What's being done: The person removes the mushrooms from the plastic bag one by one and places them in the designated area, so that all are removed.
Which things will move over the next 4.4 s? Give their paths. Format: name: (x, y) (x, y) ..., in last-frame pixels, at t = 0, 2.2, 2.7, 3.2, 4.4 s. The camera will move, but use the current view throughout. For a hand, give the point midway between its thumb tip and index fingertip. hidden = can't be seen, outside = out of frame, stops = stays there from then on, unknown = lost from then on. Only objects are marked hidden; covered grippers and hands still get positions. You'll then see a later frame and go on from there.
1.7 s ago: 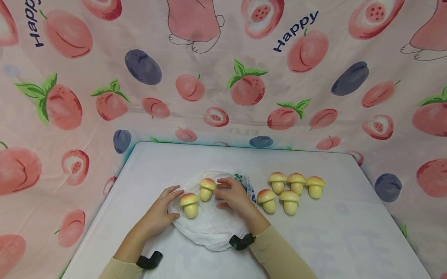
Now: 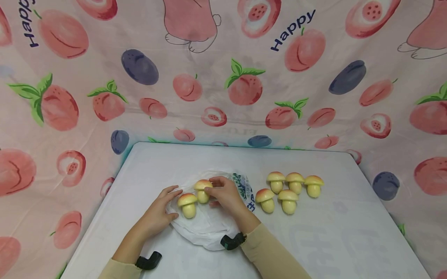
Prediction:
yellow toy mushroom: (203, 191) (234, 189) (239, 188) (248, 186) (283, 192)
right hand: (208, 184) (240, 183) (245, 182) (254, 180) (290, 186)

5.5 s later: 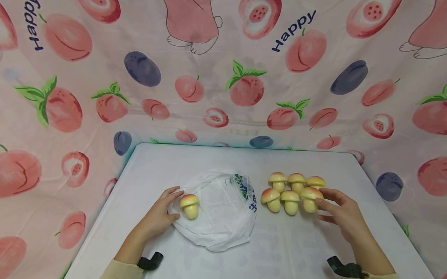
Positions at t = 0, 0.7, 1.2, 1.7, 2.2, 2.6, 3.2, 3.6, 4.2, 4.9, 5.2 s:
right hand: (316, 194) (317, 198) (316, 198) (317, 197) (322, 197) (325, 195) (313, 192) (298, 192) (274, 191) (252, 187) (243, 187)

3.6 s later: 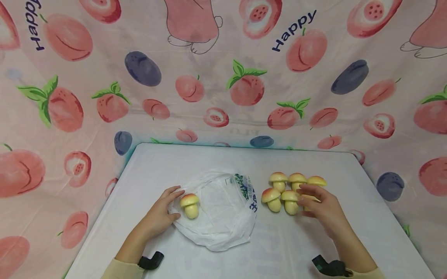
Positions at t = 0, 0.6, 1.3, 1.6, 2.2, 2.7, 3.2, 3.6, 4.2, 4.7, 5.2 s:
right hand: (298, 191) (274, 191) (253, 187) (244, 187) (231, 188) (220, 191) (212, 192) (206, 194) (199, 196) (195, 198) (193, 199)

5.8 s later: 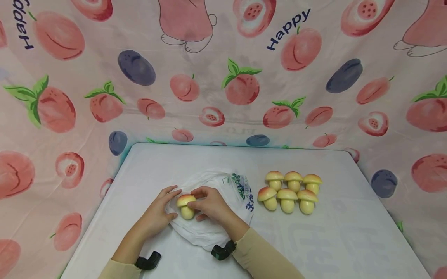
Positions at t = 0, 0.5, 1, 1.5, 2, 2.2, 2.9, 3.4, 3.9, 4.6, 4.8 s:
yellow toy mushroom: (186, 206) (190, 205) (196, 202) (204, 199) (212, 198) (214, 198) (228, 197) (240, 196) (253, 195) (268, 197) (273, 197)
right hand: (190, 200) (193, 199) (200, 195) (208, 193) (216, 192) (219, 192) (234, 191) (246, 190) (260, 189) (275, 190) (280, 191)

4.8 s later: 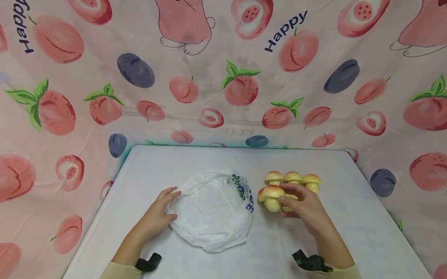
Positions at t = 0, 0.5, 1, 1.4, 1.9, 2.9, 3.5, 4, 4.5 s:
yellow toy mushroom: (273, 198) (283, 198) (290, 199) (302, 200) (316, 202) (330, 205) stops
right hand: (279, 191) (289, 191) (298, 192) (307, 193) (321, 196) (337, 198) stops

